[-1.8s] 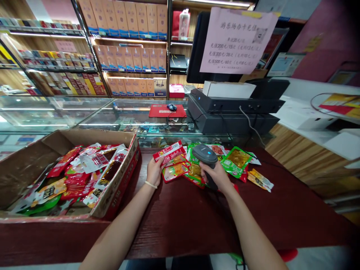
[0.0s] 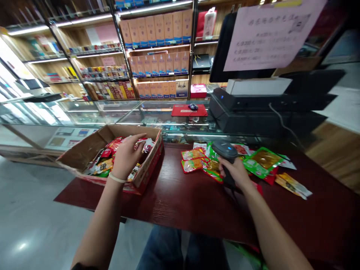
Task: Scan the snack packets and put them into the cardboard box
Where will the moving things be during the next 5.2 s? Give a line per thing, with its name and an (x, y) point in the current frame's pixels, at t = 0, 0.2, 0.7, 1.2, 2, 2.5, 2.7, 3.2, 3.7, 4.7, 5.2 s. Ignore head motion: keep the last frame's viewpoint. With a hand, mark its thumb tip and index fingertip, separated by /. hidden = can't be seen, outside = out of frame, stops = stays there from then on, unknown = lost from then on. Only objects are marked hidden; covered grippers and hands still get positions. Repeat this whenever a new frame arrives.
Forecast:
dark grey barcode scanner: (226, 156) (226, 154) (225, 153) (217, 156) (218, 157) (195, 139) (194, 139) (216, 142) (223, 152) (213, 159) (214, 157)
orange snack packet with red border: (193, 154) (193, 154) (199, 156) (184, 147) (189, 143) (134, 121) (136, 140) (131, 142) stops
orange snack packet with red border: (194, 165) (194, 165) (194, 165) (194, 165) (194, 165) (194, 165) (194, 165) (194, 165) (200, 161) (187, 152) (187, 152)
left hand: (146, 142)/(148, 135) (186, 150)/(190, 144) (198, 160)/(197, 154) (186, 150)/(183, 145) (190, 145)/(185, 142) (129, 134)/(130, 125) (134, 141)/(137, 132) (174, 146)/(177, 142) (198, 170)/(196, 157) (187, 153)/(186, 152) (188, 155)/(187, 151)
right hand: (217, 158)/(221, 164) (218, 157)/(223, 163) (217, 156)/(221, 164) (210, 159)/(214, 161) (209, 158)/(214, 167) (187, 144)/(193, 150) (186, 143)/(192, 150) (208, 147)/(214, 154) (217, 156)/(220, 162) (207, 164)/(211, 165) (208, 162)/(215, 167)

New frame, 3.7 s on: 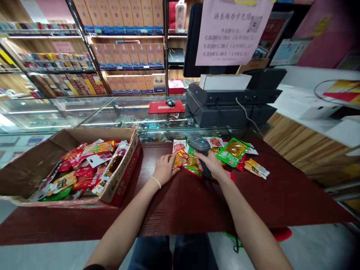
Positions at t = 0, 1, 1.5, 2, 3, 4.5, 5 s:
dark grey barcode scanner: (200, 149) (191, 156) (192, 154) (191, 148) (189, 144) (192, 155) (197, 150)
orange snack packet with red border: (179, 159) (166, 152) (167, 152) (154, 138) (96, 151) stops
orange snack packet with red border: hidden (177, 159) (177, 159) (177, 159) (177, 159) (169, 148) (170, 143)
left hand: (178, 169)/(175, 156) (165, 153)/(165, 152) (167, 155)/(166, 151) (140, 151)/(141, 142) (155, 146)/(156, 142) (166, 151)/(164, 150) (167, 150)/(165, 146)
right hand: (194, 153)/(197, 159) (185, 162)/(190, 162) (186, 160)/(193, 165) (183, 153)/(189, 159) (181, 149)/(188, 156) (185, 161)/(193, 166) (190, 155)/(195, 163)

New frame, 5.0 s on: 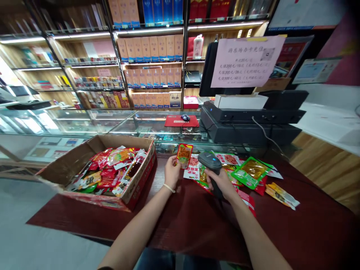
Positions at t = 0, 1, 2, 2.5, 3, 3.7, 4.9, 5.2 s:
dark grey barcode scanner: (211, 165) (175, 161) (223, 161) (221, 164) (207, 167) (210, 167) (225, 171) (262, 189)
orange snack packet with red border: (184, 155) (121, 157) (109, 166) stops
white and red snack packet: (192, 168) hidden (193, 164) (187, 163) (180, 159) (180, 161) (96, 158) (96, 158)
left hand: (181, 162)/(179, 157) (124, 161)/(128, 155) (201, 181)/(196, 167) (180, 166)/(181, 162) (173, 162)/(172, 160) (174, 162)/(174, 161) (154, 166)/(157, 159) (207, 179)/(210, 175)
right hand: (204, 169)/(209, 178) (168, 167)/(172, 170) (216, 163)/(218, 170) (213, 164)/(216, 170) (203, 171)/(207, 168) (204, 169)/(211, 180) (216, 174)/(222, 184) (251, 191)/(258, 202)

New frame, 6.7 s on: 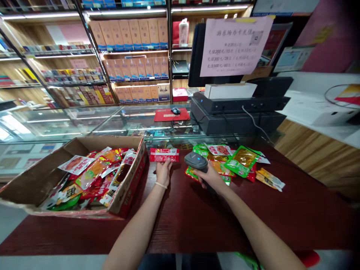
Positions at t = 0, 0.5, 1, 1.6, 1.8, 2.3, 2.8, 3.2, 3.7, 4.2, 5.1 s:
dark grey barcode scanner: (197, 164) (198, 165) (204, 161) (178, 159) (180, 160) (204, 155) (229, 154) (252, 152) (249, 152) (219, 160) (201, 171)
long red snack packet with white stripe: (165, 154) (165, 155) (169, 149) (117, 155) (115, 155) (109, 156) stops
orange snack packet with red border: (219, 168) (219, 168) (219, 168) (219, 168) (219, 168) (219, 168) (219, 168) (225, 170) (206, 157) (178, 155) (171, 154)
left hand: (171, 158)/(167, 157) (171, 158)/(167, 157) (171, 154)/(170, 151) (112, 160)/(114, 149) (120, 156)/(125, 151) (140, 146)/(144, 142) (202, 166)/(205, 162) (224, 176)/(222, 163) (200, 158)/(197, 159) (178, 157)/(174, 156) (173, 156)/(169, 152)
right hand: (192, 170)/(196, 164) (194, 170)/(199, 170) (197, 164)/(203, 166) (169, 164)/(178, 164) (170, 165)/(180, 166) (195, 159)/(202, 164) (221, 156)/(226, 162) (243, 153)/(247, 161) (240, 154)/(244, 164) (212, 163)/(215, 169) (200, 182)/(199, 168)

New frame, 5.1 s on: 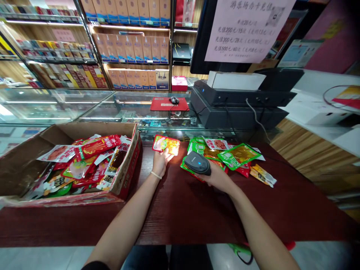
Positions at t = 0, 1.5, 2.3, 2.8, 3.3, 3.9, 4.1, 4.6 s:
dark grey barcode scanner: (197, 165) (205, 159) (243, 150) (244, 150) (240, 150) (223, 153) (220, 155) (208, 158)
orange snack packet with red border: (166, 146) (99, 160) stops
green-bordered snack packet: (188, 167) (188, 167) (188, 167) (209, 172) (189, 159) (169, 147) (167, 146) (167, 144)
left hand: (169, 148)/(165, 143) (87, 137)/(91, 131) (203, 158)/(205, 155) (208, 176)/(208, 166) unknown
right hand: (196, 175)/(195, 161) (196, 165)/(203, 173) (234, 152)/(236, 158) (236, 151)/(237, 158) (230, 152)/(231, 155) (214, 157)/(217, 164) (211, 158)/(216, 167) (203, 165)/(206, 156)

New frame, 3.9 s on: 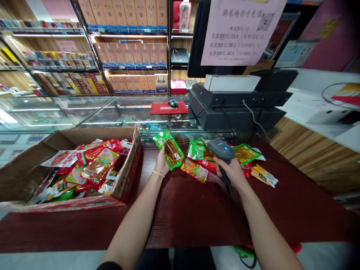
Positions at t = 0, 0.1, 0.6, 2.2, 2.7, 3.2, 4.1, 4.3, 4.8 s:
dark grey barcode scanner: (222, 154) (218, 156) (207, 159) (210, 161) (213, 158) (230, 152) (228, 153) (222, 154) (205, 160)
green-bordered snack packet: (169, 149) (167, 149) (166, 147) (110, 128) (106, 138) stops
orange snack packet with red border: (195, 170) (195, 170) (195, 170) (195, 170) (195, 170) (198, 172) (181, 160) (176, 150) (167, 145)
left hand: (166, 145)/(172, 145) (166, 145)/(170, 145) (170, 148)/(168, 147) (93, 142)/(96, 134) (122, 148)/(126, 141) (199, 166)/(200, 161) (177, 151)/(180, 155) (174, 149)/(174, 147) (167, 149)/(164, 146)
right hand: (213, 158)/(217, 165) (210, 160)/(215, 168) (202, 166)/(205, 157) (202, 166)/(207, 169) (205, 165)/(211, 168) (222, 156)/(227, 159) (220, 156)/(225, 163) (215, 157)/(220, 164) (200, 167)/(203, 158)

